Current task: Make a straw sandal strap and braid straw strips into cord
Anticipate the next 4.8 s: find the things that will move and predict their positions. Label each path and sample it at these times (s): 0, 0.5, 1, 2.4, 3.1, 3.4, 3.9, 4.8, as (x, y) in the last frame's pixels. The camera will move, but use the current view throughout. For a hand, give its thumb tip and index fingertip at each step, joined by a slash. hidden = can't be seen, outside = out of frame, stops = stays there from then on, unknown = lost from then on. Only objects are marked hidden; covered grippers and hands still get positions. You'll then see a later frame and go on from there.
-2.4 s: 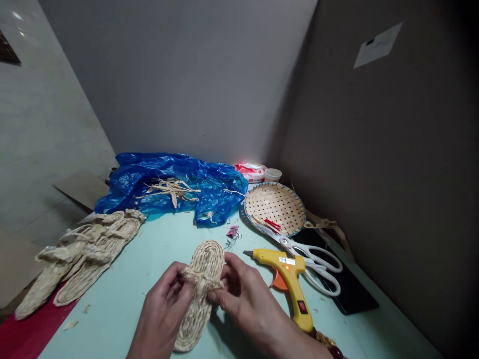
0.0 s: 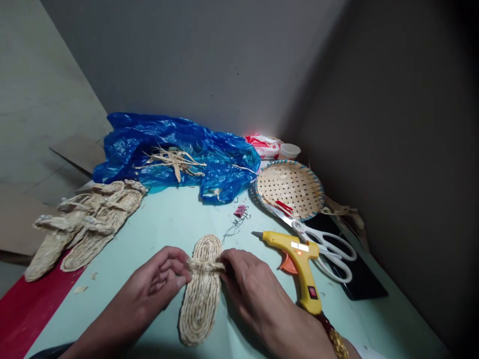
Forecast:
small woven straw sandal: (202, 287) (202, 287) (203, 284) (204, 276) (206, 272) (207, 270) (206, 272) (206, 268)
left hand: (189, 269)/(187, 262) (189, 265)/(185, 269) (191, 267)/(190, 266) (187, 274)/(190, 282) (194, 272)/(193, 270) (166, 247)/(164, 242) (194, 271)/(197, 269) (196, 270)/(200, 243)
right hand: (231, 276)/(221, 278) (226, 276)/(222, 281) (236, 282)/(222, 282) (197, 307)/(193, 286) (192, 306)/(196, 294) (193, 298)/(194, 302) (193, 298)/(198, 303) (199, 303)/(201, 309)

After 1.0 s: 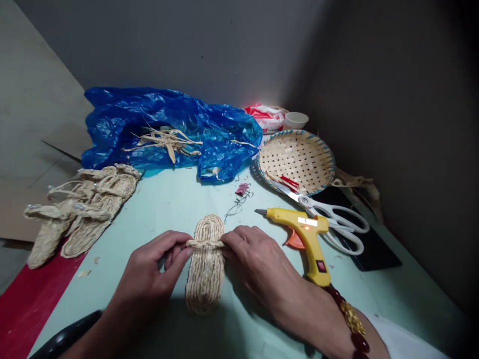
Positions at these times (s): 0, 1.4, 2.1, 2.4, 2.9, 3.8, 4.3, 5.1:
small woven straw sandal: (206, 263) (207, 256) (209, 252) (209, 250) (208, 252) (208, 248) (202, 260) (206, 268)
left hand: (192, 248)/(192, 247) (189, 254)/(193, 262) (196, 253)/(195, 251) (163, 230)/(161, 225) (196, 251)/(199, 249) (198, 251)/(200, 224) (168, 223)/(166, 220) (183, 227)/(179, 240)
right hand: (240, 260)/(225, 260) (201, 286)/(195, 266) (196, 284)/(199, 273) (196, 278)/(199, 281) (197, 277)/(202, 281) (203, 281)/(206, 286) (211, 290)/(198, 277) (229, 251)/(229, 239)

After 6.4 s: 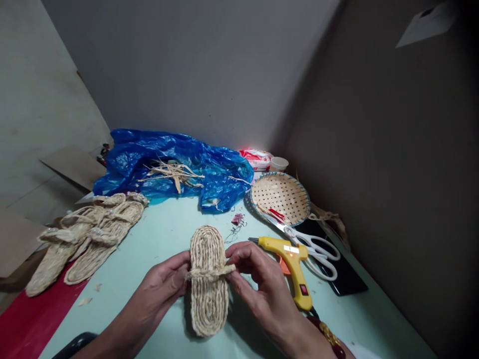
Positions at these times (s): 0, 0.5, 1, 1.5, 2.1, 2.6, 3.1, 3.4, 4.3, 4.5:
small woven straw sandal: (209, 280) (209, 281) (209, 279) (203, 275) (197, 287) (192, 290) (215, 272) (236, 248) (161, 243) (151, 233)
left hand: (195, 264)/(202, 250) (201, 273)/(206, 246) (198, 271)/(205, 248) (188, 249)/(198, 245) (204, 279)/(196, 242) (200, 275)/(198, 249) (191, 261)/(191, 244) (177, 253)/(174, 249) (190, 314)/(174, 311) (195, 327)/(185, 342)
right hand: (228, 269)/(229, 270) (229, 273)/(231, 275) (229, 270)/(229, 261) (225, 267)/(225, 249) (228, 266)/(226, 259) (243, 245)/(245, 266) (238, 244)/(239, 254) (261, 225)/(259, 235) (173, 218)/(175, 216) (161, 211)/(165, 208)

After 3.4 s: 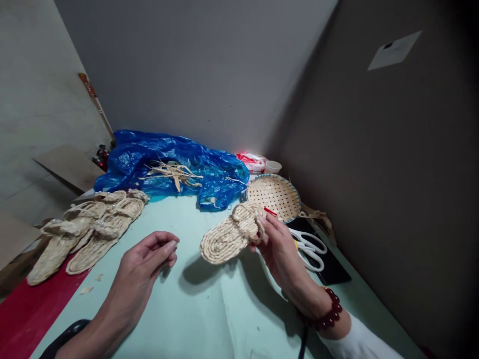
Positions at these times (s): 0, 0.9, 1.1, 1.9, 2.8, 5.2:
small woven straw sandal: (233, 234) (162, 236) (153, 228) (142, 225) stops
left hand: (179, 241)/(175, 240) (192, 291)/(177, 287) (195, 307)/(187, 316) (187, 245)/(185, 262) (140, 317)/(170, 292) (201, 247)/(207, 234)
right hand: (255, 216)/(254, 226) (173, 214)/(174, 212) (162, 207)/(165, 205) (176, 269)/(178, 262) (172, 294)/(159, 292) outside/(201, 338)

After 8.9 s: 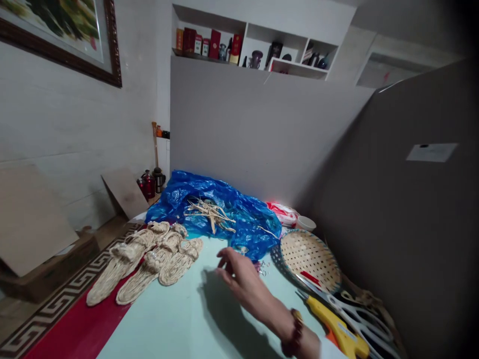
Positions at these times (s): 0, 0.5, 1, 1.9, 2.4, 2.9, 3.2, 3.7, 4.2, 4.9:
small woven straw sandal: (180, 262) (209, 257) (276, 303) (271, 311) (265, 315) (263, 314) (264, 309) (275, 320) (277, 302) (275, 200)
right hand: (219, 268)/(218, 264) (223, 253)/(223, 258) (312, 294)/(303, 298) (293, 317)/(280, 312) (283, 335)/(272, 328) (276, 320)/(270, 316) (285, 318)/(276, 305) (294, 309)/(288, 322) (296, 303)/(280, 304) (273, 195)/(274, 192)

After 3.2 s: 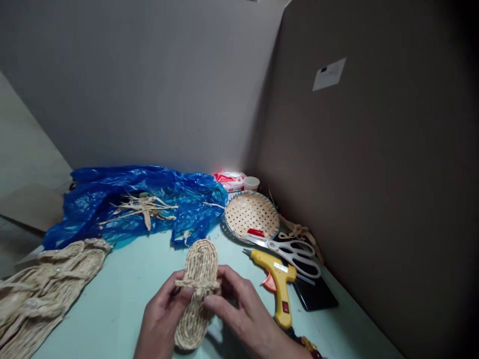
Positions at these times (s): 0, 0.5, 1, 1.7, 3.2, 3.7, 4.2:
small woven straw sandal: (197, 293) (204, 306) (200, 292) (208, 169) (204, 183) hidden hidden
blue plastic bag: (141, 203) (141, 203) (141, 203) (141, 203) (143, 193) (148, 193) (150, 197)
left hand: (196, 284)/(193, 269) (201, 293)/(201, 280) unknown
right hand: (206, 301)/(202, 288) (213, 288)/(213, 301) (207, 286)/(202, 287) (206, 166)/(208, 163) (189, 156)/(190, 154) (198, 154)/(200, 149) (208, 203)/(207, 198)

